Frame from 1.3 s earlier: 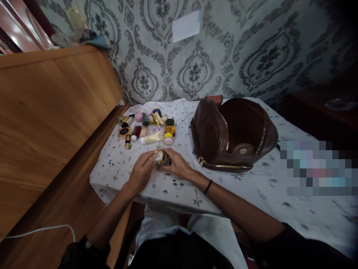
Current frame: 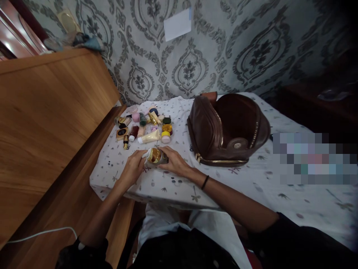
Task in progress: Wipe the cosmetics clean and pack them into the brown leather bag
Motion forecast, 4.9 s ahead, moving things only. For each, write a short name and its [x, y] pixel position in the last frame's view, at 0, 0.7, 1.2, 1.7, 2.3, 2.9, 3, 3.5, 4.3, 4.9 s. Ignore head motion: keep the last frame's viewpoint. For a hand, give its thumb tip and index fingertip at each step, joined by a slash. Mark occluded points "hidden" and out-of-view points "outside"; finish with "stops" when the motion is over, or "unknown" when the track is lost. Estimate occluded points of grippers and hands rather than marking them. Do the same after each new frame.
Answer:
white cleaning wipe: [147, 155] [155, 161] [155, 153] [144, 157] [143, 159] [152, 165] [154, 165] [158, 163] [144, 158] [146, 157]
frosted jar with gold lid: [155, 156] [155, 155] [155, 160] [154, 156] [154, 160] [158, 155] [157, 156] [155, 156] [152, 163] [153, 162]
left hand: [144, 157]/[150, 152] [147, 171]/[158, 160] [148, 155]/[159, 151] [147, 158]/[149, 152] [148, 159]/[149, 152] [152, 167]/[156, 163] [151, 168]/[157, 164] [153, 165]/[159, 159] [144, 159]/[148, 153] [145, 161]/[151, 153]

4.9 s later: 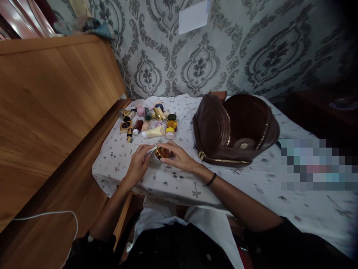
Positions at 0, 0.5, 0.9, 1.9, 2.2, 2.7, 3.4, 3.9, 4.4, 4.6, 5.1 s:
white cleaning wipe: [151, 150] [157, 149] [156, 148] [160, 144] [160, 144] [159, 150] [162, 149] [165, 151] [154, 145] [161, 147] [156, 148]
frosted jar with gold lid: [158, 155] [161, 152] [161, 151] [164, 147] [164, 148] [163, 152] [164, 145] [168, 140] [172, 144] [171, 144] [168, 146]
left hand: [150, 154]/[156, 147] [152, 153]/[159, 147] [152, 151]/[160, 145] [154, 151]/[163, 146] [154, 150]/[163, 145] [154, 151]/[163, 147] [154, 157]/[166, 150] [165, 158]/[171, 153] [152, 150]/[163, 150] [154, 150]/[164, 143] [156, 150]/[159, 149]
right hand: [160, 159]/[155, 144] [162, 153]/[161, 143] [165, 156]/[160, 142] [165, 153]/[166, 139] [166, 152]/[165, 138] [165, 149]/[165, 147] [167, 148]/[166, 141] [174, 136]/[172, 143] [175, 135]/[173, 144] [175, 136]/[174, 144] [175, 141]/[171, 139]

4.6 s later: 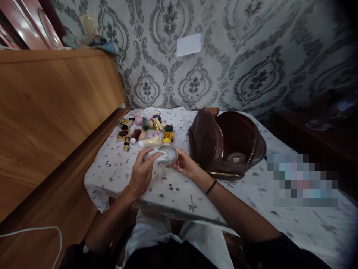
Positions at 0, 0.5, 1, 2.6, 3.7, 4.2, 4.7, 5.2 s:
white cleaning wipe: [158, 158] [153, 159] [147, 157] hidden [131, 140] [122, 121] [120, 115] [143, 155]
frosted jar with gold lid: [168, 155] [165, 157] [174, 151] hidden hidden hidden hidden hidden
frosted jar with gold lid: [123, 123] [123, 123] [123, 123] [123, 123] [123, 123] [124, 120] [126, 116] [155, 161]
left hand: [151, 160]/[162, 154] [153, 160]/[156, 160] [151, 154]/[149, 154] unknown
right hand: [172, 147]/[171, 155] [172, 153]/[168, 150] [180, 160]/[177, 141] [224, 118]/[221, 118] [162, 152]/[168, 161] [163, 151]/[168, 161] [162, 152]/[165, 160] [152, 172]/[153, 154]

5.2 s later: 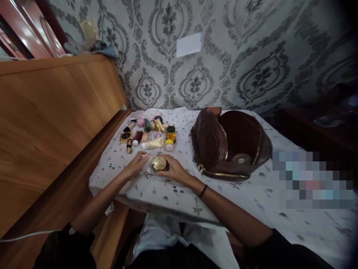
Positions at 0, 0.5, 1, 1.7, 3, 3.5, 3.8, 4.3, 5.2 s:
white cleaning wipe: [145, 158] [158, 157] [167, 161] [151, 162] [170, 166] [164, 159] [156, 156] [150, 160] [158, 160]
frosted jar with gold lid: [158, 164] [160, 164] [164, 165] [158, 163] [163, 161] [166, 164] [160, 163] [159, 163] [162, 165]
left hand: [150, 155]/[149, 155] [154, 159]/[161, 157] [155, 166]/[169, 164] [150, 162]/[156, 158] [166, 168]/[170, 165] [168, 156]/[168, 156] [159, 150]/[159, 152] [150, 159]/[153, 156] [155, 162]/[162, 159]
right hand: [155, 174]/[156, 156] [158, 175]/[157, 152] [158, 175]/[162, 146] [158, 176]/[158, 151] [161, 171]/[156, 156] [159, 173]/[161, 146] [158, 174]/[160, 147] [156, 171]/[156, 153] [165, 168]/[163, 153]

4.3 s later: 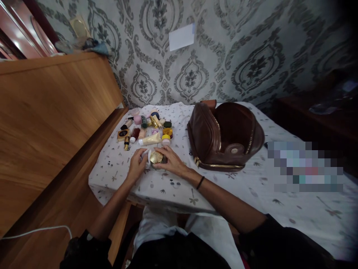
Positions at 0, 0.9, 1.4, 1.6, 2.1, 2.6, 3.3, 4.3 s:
white cleaning wipe: [147, 155] [154, 155] [155, 158] [159, 158] [156, 157] [156, 157] stops
frosted jar with gold lid: [156, 158] [158, 159] [161, 157] [161, 156] stops
left hand: [146, 154]/[149, 152] [151, 157]/[158, 154] [150, 159]/[156, 155] [153, 162]/[160, 156] [151, 159]/[156, 154] [150, 160]/[156, 153] [153, 164]/[162, 156] [159, 161]/[161, 160]
right hand: [153, 166]/[152, 149] [161, 162]/[159, 148] [164, 162]/[162, 150] [165, 161]/[163, 147] [167, 160]/[162, 146] [164, 158]/[164, 152] [165, 161]/[164, 149] [165, 162]/[165, 148]

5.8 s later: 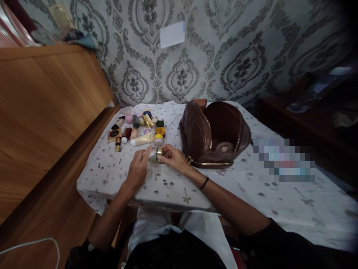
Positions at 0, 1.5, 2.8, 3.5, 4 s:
left hand: [143, 159]/[151, 148] [144, 160]/[151, 153] [148, 163]/[155, 158] [146, 159]/[146, 154] [145, 159]/[147, 155]
right hand: [157, 157]/[159, 151] [157, 164]/[157, 147] [163, 147]/[164, 149] [164, 146]/[165, 151] [157, 161]/[157, 154]

